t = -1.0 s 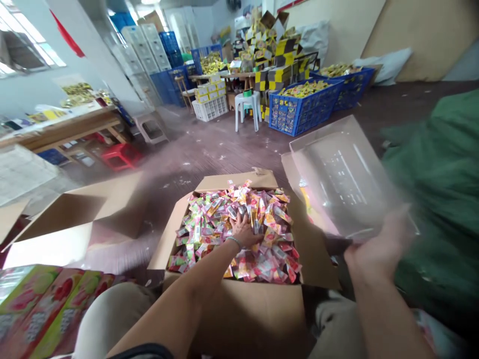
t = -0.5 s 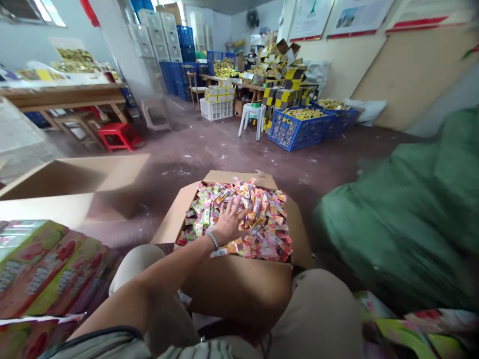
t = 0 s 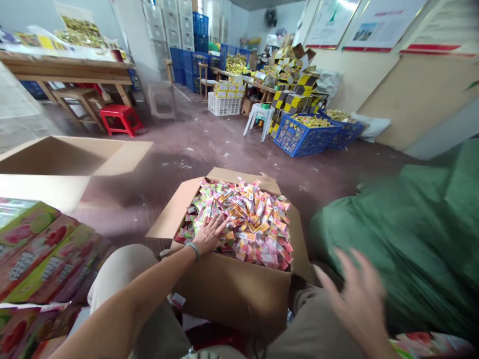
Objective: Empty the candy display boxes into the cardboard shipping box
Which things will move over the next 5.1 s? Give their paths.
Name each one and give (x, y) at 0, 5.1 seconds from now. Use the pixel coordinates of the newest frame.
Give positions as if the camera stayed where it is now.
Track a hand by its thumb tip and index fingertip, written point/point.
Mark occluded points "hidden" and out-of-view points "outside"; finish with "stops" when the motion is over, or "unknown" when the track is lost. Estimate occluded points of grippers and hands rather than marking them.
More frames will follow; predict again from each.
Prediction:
right hand: (318, 265)/(329, 244) (262, 193)/(260, 205)

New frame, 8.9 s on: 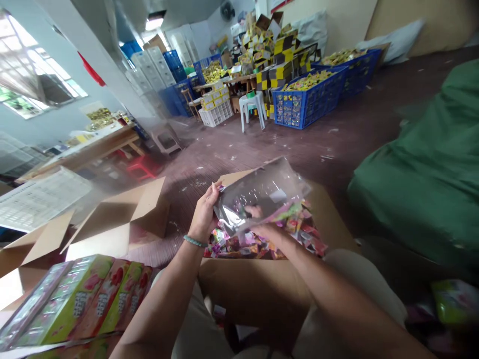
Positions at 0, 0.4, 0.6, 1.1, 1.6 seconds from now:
purple passion fruit candy display box: (260, 197) (195, 182) (178, 200) (168, 201) (168, 197)
left hand: (217, 185)/(224, 182) (162, 191)/(182, 186) (149, 212)/(166, 204) (138, 217)/(154, 206) (139, 217)/(155, 205)
right hand: (242, 207)/(245, 209) (256, 209)/(258, 207) (236, 201)/(239, 183) (240, 238)/(239, 220) (242, 238)/(238, 218)

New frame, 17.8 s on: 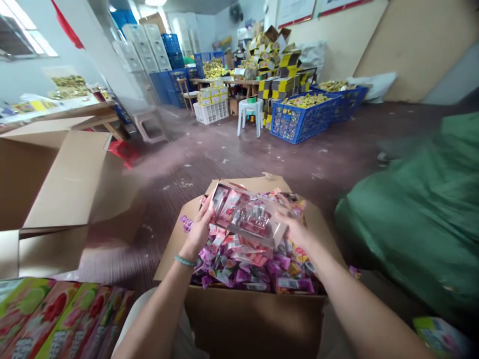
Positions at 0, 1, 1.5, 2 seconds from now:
red-orange grapefruit candy display box: (248, 215) (269, 187) hidden hidden
left hand: (213, 205)/(219, 192) (228, 217)/(232, 208) (238, 245)/(236, 231) (247, 230)/(239, 211)
right hand: (276, 209)/(279, 191) (310, 203)/(294, 196) unknown

